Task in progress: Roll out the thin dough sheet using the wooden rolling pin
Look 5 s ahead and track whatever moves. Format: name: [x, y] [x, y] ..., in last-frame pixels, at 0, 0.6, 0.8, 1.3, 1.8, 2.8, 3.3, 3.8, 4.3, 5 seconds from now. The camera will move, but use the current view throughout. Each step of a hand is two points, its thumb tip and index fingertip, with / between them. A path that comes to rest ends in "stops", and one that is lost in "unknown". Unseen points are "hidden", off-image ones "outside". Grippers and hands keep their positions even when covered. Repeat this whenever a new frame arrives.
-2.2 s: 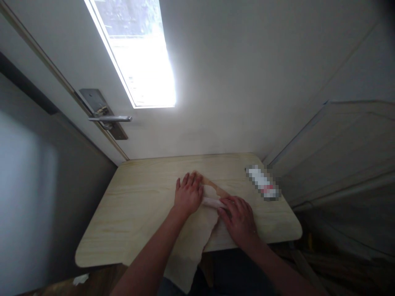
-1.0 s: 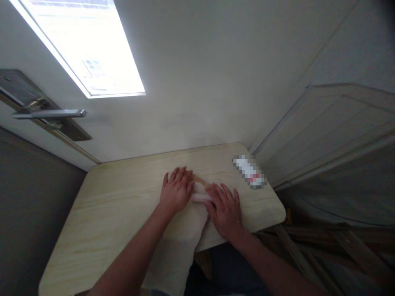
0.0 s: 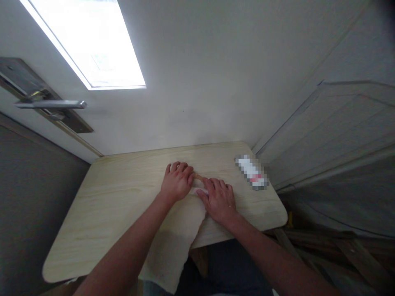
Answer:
wooden rolling pin: [197, 191] [197, 185] [196, 184] [197, 197] [199, 193] [203, 183] [202, 182] [203, 202] [208, 197] [211, 192]
left hand: [194, 175]/[194, 171] [194, 167]/[192, 170] [194, 164]/[191, 167] [189, 182]/[186, 172] [188, 177]/[187, 165] [194, 163]/[190, 165] [191, 168]/[188, 166] [198, 177]/[200, 170] [204, 170]/[200, 172] [208, 163]/[201, 167]
right hand: [198, 190]/[202, 180] [197, 184]/[204, 176] [199, 180]/[204, 174] [206, 204]/[206, 194] [209, 200]/[209, 190] [211, 188]/[212, 183] [213, 195]/[214, 190] [210, 213]/[213, 207] [216, 208]/[217, 202] [221, 203]/[222, 199]

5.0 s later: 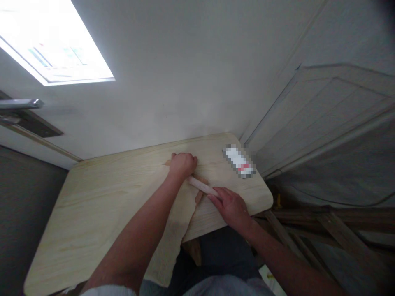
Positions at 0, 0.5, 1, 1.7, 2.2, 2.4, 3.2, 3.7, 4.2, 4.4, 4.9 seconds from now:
wooden rolling pin: [201, 186] [200, 187] [191, 182] [192, 174] [188, 176] [170, 183] [167, 176] [169, 169] [169, 168] [168, 172] [168, 195]
left hand: [196, 157]/[190, 163] [180, 152]/[178, 160] [176, 177]/[171, 163] [179, 160]/[178, 152] [177, 168]/[178, 164] [165, 191]/[163, 181] [160, 175]/[158, 163] [159, 160]/[160, 155] [159, 158]/[160, 152] [159, 168]/[159, 158] [160, 216]/[157, 195]
right hand: [210, 196]/[212, 191] [208, 195]/[207, 187] [203, 189]/[207, 178] [204, 174]/[204, 173] [193, 181]/[195, 174] [177, 188]/[179, 181] [171, 162]/[177, 159] [170, 149]/[179, 151] [171, 149]/[180, 150] [172, 157]/[179, 154] [177, 205]/[182, 183]

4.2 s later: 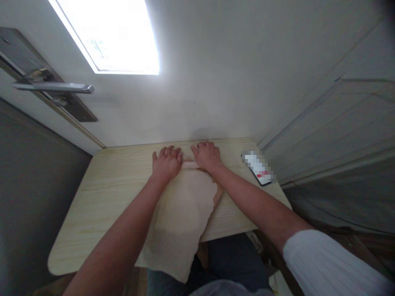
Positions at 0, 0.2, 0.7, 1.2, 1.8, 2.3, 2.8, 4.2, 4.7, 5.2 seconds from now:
wooden rolling pin: [188, 165] [188, 169] [189, 191] [189, 177] [189, 173] [188, 191] [217, 182] [208, 163] [208, 165] [206, 173]
left hand: [181, 154]/[181, 149] [182, 164]/[180, 154] [181, 211]/[178, 190] [183, 176]/[180, 163] [185, 168]/[182, 158] [181, 199]/[180, 189] [188, 176]/[185, 162] [173, 194]/[170, 185] [178, 191]/[176, 189] [174, 174]/[171, 174]
right hand: [193, 146]/[199, 149] [194, 155]/[199, 152] [198, 203]/[202, 182] [194, 170]/[198, 158] [193, 165]/[198, 154] [194, 203]/[198, 185] [220, 196]/[220, 194] [209, 183]/[210, 183] [209, 181]/[210, 180] [207, 194]/[202, 185]

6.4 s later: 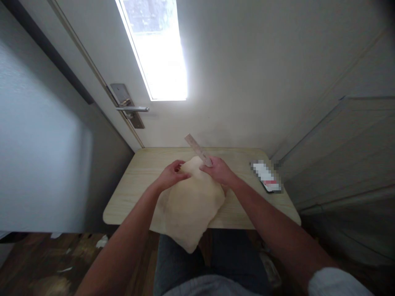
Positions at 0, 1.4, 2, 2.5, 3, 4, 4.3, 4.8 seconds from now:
wooden rolling pin: [201, 153] [217, 149] [196, 197] [214, 183] [213, 161] [211, 149] [210, 145] [193, 164]
thin dough sheet: [192, 201] [195, 198] [196, 207] [197, 197] [188, 191] [202, 195] [219, 201] [206, 201]
left hand: [190, 176]/[188, 167] [169, 195]/[166, 193] [176, 221]/[174, 217] [173, 210]/[171, 208] [163, 199]/[160, 199] [180, 202]/[183, 195] [189, 198]/[193, 191] [172, 186]/[173, 185]
right hand: [200, 168]/[203, 168] [220, 157]/[221, 154] [205, 205]/[203, 197] [219, 192]/[219, 185] [214, 169]/[217, 168] [210, 166]/[219, 165] [213, 162]/[218, 163] [197, 172]/[196, 170]

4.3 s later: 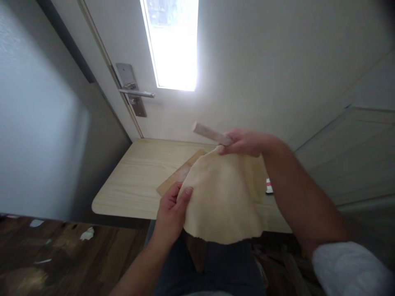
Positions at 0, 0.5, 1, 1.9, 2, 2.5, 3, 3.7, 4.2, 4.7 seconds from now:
wooden rolling pin: [216, 136] [193, 158] [215, 170] [208, 163] [194, 169] [189, 174] [187, 171] [185, 167] [184, 165] [182, 163]
thin dough sheet: [219, 196] [203, 196] [197, 196] stops
wooden cutting board: [181, 174] [181, 174] [182, 165] [179, 162] [185, 160] stops
left hand: [191, 188]/[194, 183] [170, 178]/[171, 177] [167, 169]/[168, 167] [162, 172]/[162, 166] [159, 171]/[161, 167] [182, 174]/[180, 165] [179, 166]/[177, 159] [177, 159]/[177, 155] [175, 155]/[175, 157] [173, 151]/[172, 156]
right hand: [218, 154]/[222, 156] [196, 166]/[196, 165] [216, 181]/[214, 178] [210, 169]/[214, 164] [199, 175]/[199, 169] [198, 169]/[199, 160] [194, 161]/[196, 155] [194, 156]/[193, 151] [192, 152]/[192, 148] [191, 149]/[191, 146]

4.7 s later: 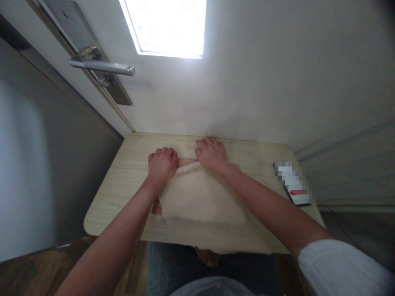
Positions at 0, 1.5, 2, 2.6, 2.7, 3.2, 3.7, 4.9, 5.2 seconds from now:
wooden rolling pin: [188, 167] [209, 177] [210, 173] [211, 166] [211, 165] [211, 172] [195, 192] [180, 177] [178, 174]
left hand: [175, 153]/[174, 157] [205, 167]/[204, 154] [206, 158]/[199, 158] [206, 150]/[200, 150] [206, 148]/[200, 148] [207, 159]/[204, 150] [193, 201]/[185, 192] [172, 175]/[166, 164] [170, 170]/[164, 162]
right hand: [198, 148]/[197, 142] [218, 168]/[220, 157] [220, 160]/[221, 154] [223, 149]/[224, 150] [223, 147]/[224, 148] [222, 159]/[224, 152] [207, 178]/[210, 167] [182, 158]/[185, 151] [181, 154]/[185, 150]

